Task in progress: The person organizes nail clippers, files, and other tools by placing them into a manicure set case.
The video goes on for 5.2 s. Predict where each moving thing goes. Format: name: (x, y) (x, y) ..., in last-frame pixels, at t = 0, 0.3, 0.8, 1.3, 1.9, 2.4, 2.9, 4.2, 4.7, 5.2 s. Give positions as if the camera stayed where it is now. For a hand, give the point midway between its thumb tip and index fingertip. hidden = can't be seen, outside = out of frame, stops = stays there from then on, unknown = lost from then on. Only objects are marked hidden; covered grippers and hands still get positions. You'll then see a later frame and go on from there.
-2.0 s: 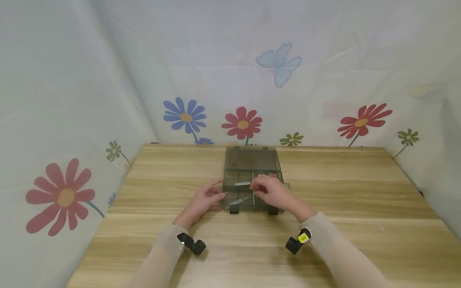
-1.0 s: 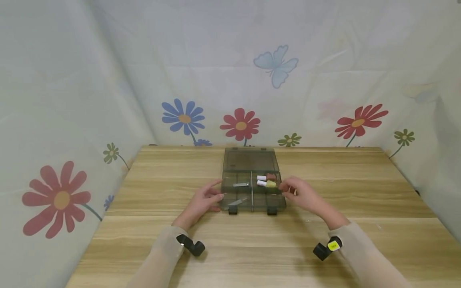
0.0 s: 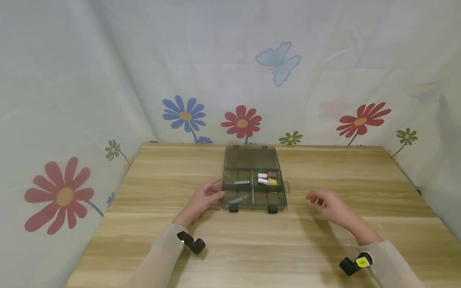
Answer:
clear artificial nail tip: hidden hidden (308, 217) (308, 216) (299, 201) (285, 196) (272, 194) (268, 195) (265, 198) (265, 198)
right hand: (302, 201) (302, 210) (301, 215) (302, 214) (293, 201) (279, 196) (267, 193) (263, 193) (273, 198) (287, 202)

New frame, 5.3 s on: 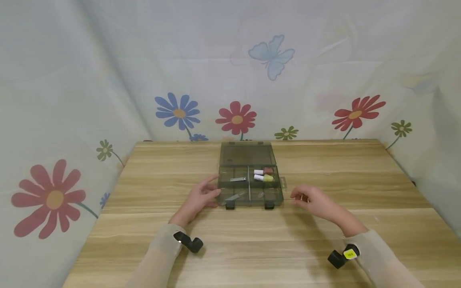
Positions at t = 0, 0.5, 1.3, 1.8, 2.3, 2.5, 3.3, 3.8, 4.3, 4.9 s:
clear artificial nail tip: (344, 237) (344, 237) (344, 237) (344, 237) (342, 236) (341, 236) (332, 226) (320, 215) (311, 208) (295, 201)
right hand: (285, 199) (302, 205) (323, 216) (332, 231) (334, 234) (334, 234) (325, 223) (314, 214) (305, 208) (290, 201)

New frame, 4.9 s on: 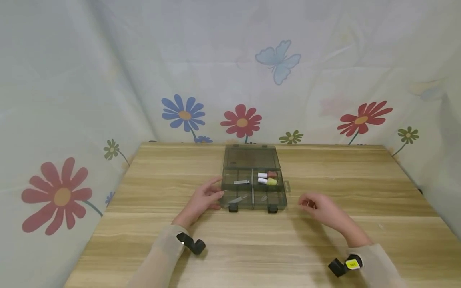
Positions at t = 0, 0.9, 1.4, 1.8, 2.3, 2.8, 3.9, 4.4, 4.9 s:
clear artificial nail tip: (299, 205) (276, 197) (272, 195) (273, 197) (273, 197) (273, 197) hidden hidden hidden
right hand: (293, 205) (271, 196) (266, 193) (270, 194) (280, 193) (295, 196) (319, 199) (335, 202) (354, 210)

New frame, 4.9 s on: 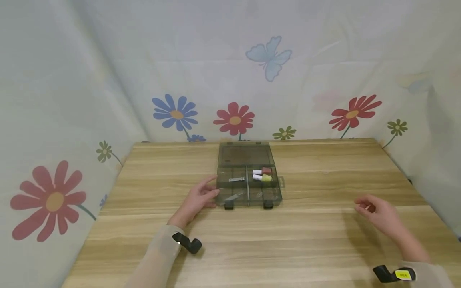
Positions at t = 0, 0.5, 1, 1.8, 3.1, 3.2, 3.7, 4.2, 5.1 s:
clear artificial nail tip: (373, 216) (373, 216) (373, 216) (373, 215) (344, 191) (340, 189) (326, 182) (312, 179) (281, 182)
right hand: (347, 203) (364, 209) (366, 213) (366, 214) (337, 192) (334, 190) (320, 183) (306, 179) (276, 183)

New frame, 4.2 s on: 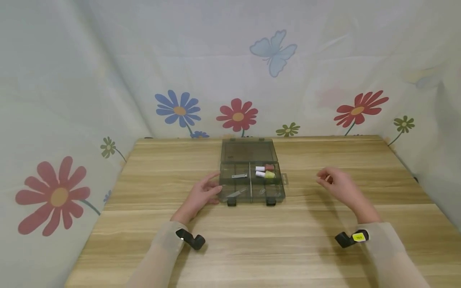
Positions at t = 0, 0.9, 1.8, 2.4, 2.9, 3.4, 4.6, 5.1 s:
clear artificial nail tip: (316, 178) (285, 181) (277, 193) stops
right hand: (311, 178) (280, 182) (290, 180) (307, 181) (323, 175) (327, 171) (323, 170) (323, 171)

